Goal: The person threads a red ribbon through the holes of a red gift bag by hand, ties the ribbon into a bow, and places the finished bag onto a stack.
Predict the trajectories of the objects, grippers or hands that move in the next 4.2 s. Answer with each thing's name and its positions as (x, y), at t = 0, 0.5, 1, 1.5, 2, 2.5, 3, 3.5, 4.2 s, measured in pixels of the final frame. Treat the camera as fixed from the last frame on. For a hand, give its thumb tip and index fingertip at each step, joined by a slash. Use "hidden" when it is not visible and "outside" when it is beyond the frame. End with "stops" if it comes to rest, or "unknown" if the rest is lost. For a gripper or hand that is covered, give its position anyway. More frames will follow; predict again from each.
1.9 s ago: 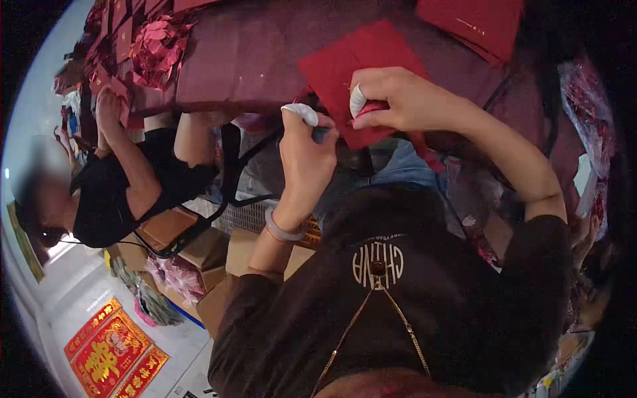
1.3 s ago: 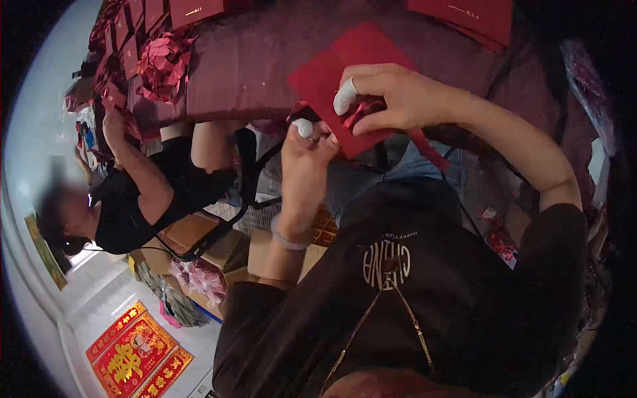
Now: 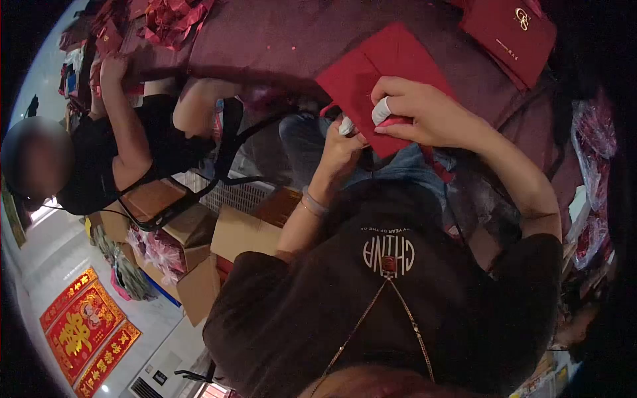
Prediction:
red paper gift bag with gold logo: (384, 87) (381, 87) (376, 68) (384, 69) (376, 76) (380, 77) (382, 80) (375, 81) (391, 90)
red satin ribbon: (394, 121) (394, 123) (378, 103) (380, 105) (365, 112) (371, 115) (407, 88) (410, 119) (402, 103)
left hand: (368, 130)/(363, 108) (368, 121)/(354, 108) (338, 104)/(322, 102) (317, 142)/(314, 139) (309, 124)/(291, 113) (348, 116)/(332, 97) (346, 117)/(332, 99) (328, 114)/(311, 90) (350, 72)/(318, 46)
right hand: (388, 129)/(388, 117) (385, 107)/(351, 101) (379, 94)/(354, 86) (365, 89)/(335, 80) (367, 82)/(334, 72) (408, 135)/(367, 132) (468, 46)/(419, 41) (445, 16)/(414, 24) (390, 45)/(381, 31)

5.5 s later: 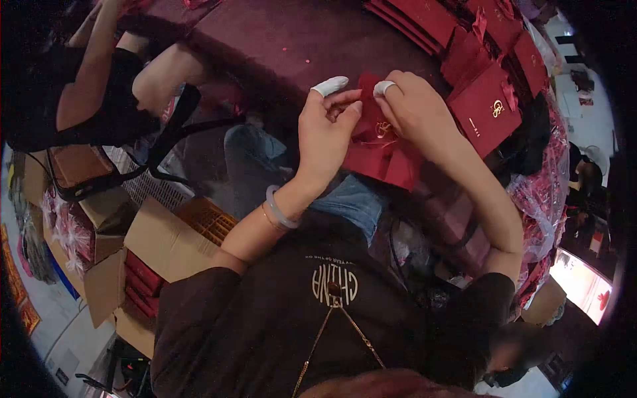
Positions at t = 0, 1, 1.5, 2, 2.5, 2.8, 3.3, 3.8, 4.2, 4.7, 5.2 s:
red paper gift bag with gold logo: (386, 134) (391, 154) (380, 158) (383, 159) stops
red satin ribbon: (388, 147) (393, 170) (383, 166) (359, 158) (373, 157) (375, 159) (378, 159) (376, 157) (380, 169) (377, 171) (367, 158)
left hand: (359, 106)/(346, 82) (353, 128)/(355, 109) (297, 137)/(299, 131) (297, 158)/(298, 142) (284, 155)/(288, 141) (280, 158)/(285, 149) (294, 167)/(299, 162) (278, 151)/(280, 135) (338, 147)/(341, 127) (337, 140)/(329, 129) (325, 138)/(323, 146)
right hand: (382, 102)/(384, 94) (392, 113)/(389, 94) (401, 107)/(389, 92) (378, 131)/(374, 110) (368, 134)/(356, 116) (373, 128)/(361, 115) (371, 147)/(358, 120) (373, 150)/(359, 124) (366, 147)/(357, 113) (363, 142)/(353, 121) (368, 137)/(359, 115)

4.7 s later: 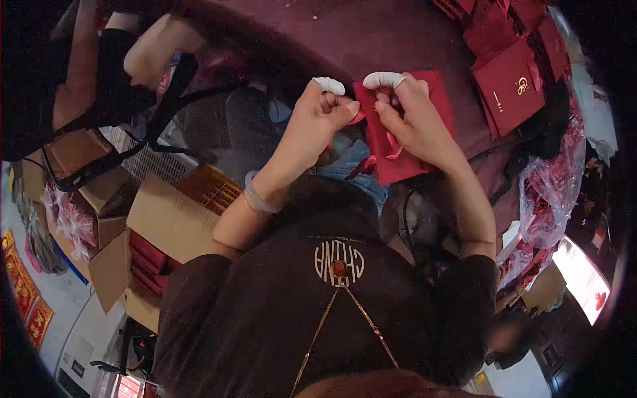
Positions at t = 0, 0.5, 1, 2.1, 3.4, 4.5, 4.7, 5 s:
red paper gift bag with gold logo: (406, 126) (405, 126) (402, 127) (406, 133) (499, 110) stops
red satin ribbon: (391, 139) (381, 125) (382, 125) (361, 126) (521, 97) stops
red paper gift bag with gold logo: hidden hidden hidden hidden outside (402, 72) stops
red satin ribbon: hidden hidden hidden hidden hidden (547, 252) (551, 237) (538, 228)
red satin ribbon: hidden hidden hidden hidden hidden hidden (535, 236) (505, 209)
left hand: (350, 104)/(341, 92) (336, 102)/(333, 110) (355, 179)/(343, 142) (366, 145)/(365, 126) outside (364, 64)/(365, 36) (366, 62)/(364, 34) (364, 59)/(360, 24)
right hand: (380, 108)/(369, 84) (385, 102)/(376, 77) (386, 100)/(374, 81) (443, 92)/(431, 63) (519, 121)/(543, 139) (552, 261)/(555, 260) (561, 242)/(561, 236) (567, 256)/(569, 255)

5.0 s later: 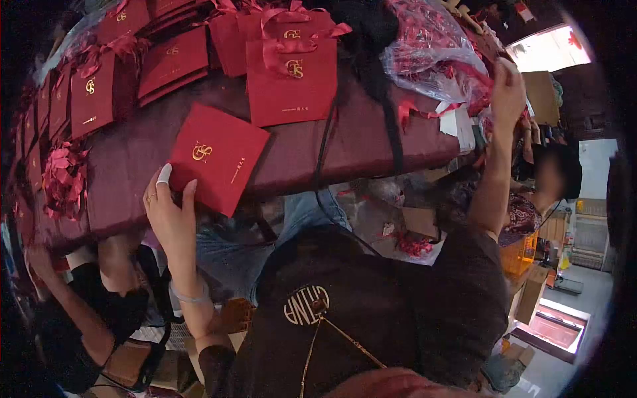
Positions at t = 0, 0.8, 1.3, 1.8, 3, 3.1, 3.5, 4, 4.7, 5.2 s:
red paper gift bag with gold logo: (216, 158) (204, 176) (205, 188) (198, 186) (179, 203) (180, 203) (181, 201) (184, 195) (200, 179) (200, 184)
red satin ribbon: (442, 95) (273, 208) (276, 216) (266, 225) (259, 240) (262, 240) (248, 230) (257, 223) (205, 194) (211, 194)
left hand: (188, 182)/(165, 168) (196, 194)/(167, 187) (187, 218)/(174, 210) (193, 224)/(184, 214) (191, 234)/(174, 233) (192, 235)/(176, 234) (191, 237)/(179, 241) (193, 234)/(175, 239) (195, 221)/(176, 217) (189, 232)/(175, 224)
right hand: (499, 69)/(501, 65) (228, 173)/(214, 164) (198, 193)/(194, 186) (190, 201)/(182, 196) (192, 223)/(184, 219) (194, 222)/(184, 219) (190, 223)/(183, 220) (189, 220)/(182, 214) (194, 205)/(189, 196) (204, 208)/(196, 201)

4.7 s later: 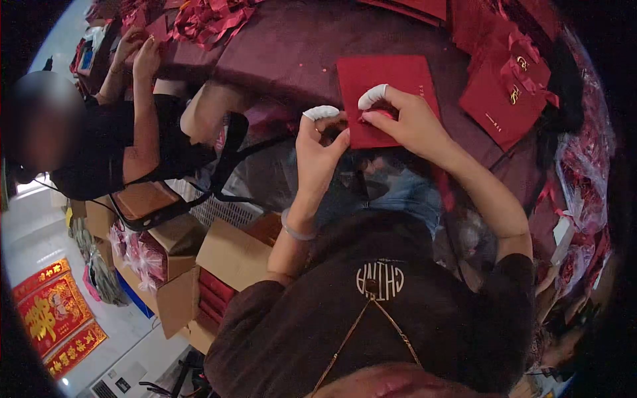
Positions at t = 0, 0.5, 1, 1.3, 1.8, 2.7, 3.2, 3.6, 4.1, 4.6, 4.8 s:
red paper gift bag with gold logo: (388, 101) (384, 106) (381, 108) (391, 106) (398, 104) (395, 137) (398, 132) (398, 128) stops
red satin ribbon: (383, 117) (388, 121) (371, 122) (386, 133) (448, 130) (401, 163) (395, 157) (390, 155) (384, 153) (384, 152) (391, 152)
left hand: (351, 131)/(335, 113) (335, 136)/(332, 118) (291, 128)/(282, 114) (358, 114)/(319, 84) (367, 112)/(326, 84) (364, 114)/(346, 95) (360, 109)/(349, 95) (358, 110)/(349, 94) (364, 110)/(345, 98) (363, 111)/(342, 99) (363, 114)/(342, 104)
right hand: (367, 118)/(366, 107) (375, 128)/(369, 116) (378, 117)/(362, 108) (409, 140)/(399, 117) (518, 151)/(523, 132) (394, 106)/(393, 90) (391, 98)/(388, 90) (382, 96)/(378, 86) (375, 99)/(375, 91) stops

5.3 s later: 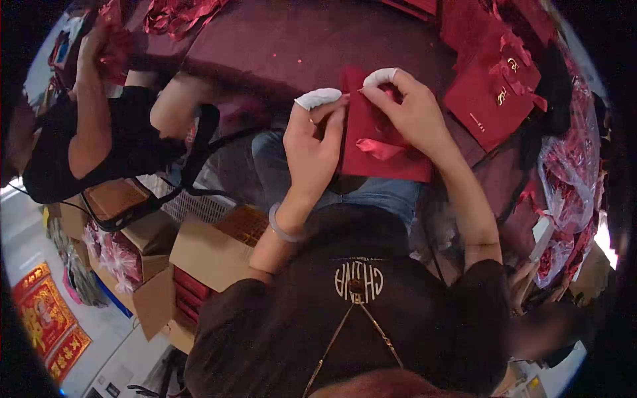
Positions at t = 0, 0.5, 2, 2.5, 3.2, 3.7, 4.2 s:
red paper gift bag with gold logo: (387, 126) (392, 130) (390, 145) (392, 156) (359, 84) (356, 89) (355, 89)
red satin ribbon: (386, 150) (397, 151) (351, 149) (364, 152) (293, 89) (290, 89) (265, 74)
red satin ribbon: (530, 194) (530, 194) (530, 194) (530, 194) (548, 216) (421, 180) (427, 186)
left hand: (343, 113)/(330, 93) (347, 106)/(336, 89) (308, 164)/(314, 167) (340, 131)/(351, 109) (259, 97)/(229, 84) (298, 96)/(274, 79) (308, 101)/(282, 78)
right hand: (369, 92)/(370, 85) (380, 78)/(365, 72) (382, 78)/(363, 76) (467, 127)/(456, 102) (540, 215)/(547, 209) (346, 75)/(342, 75) (351, 82)/(338, 75)

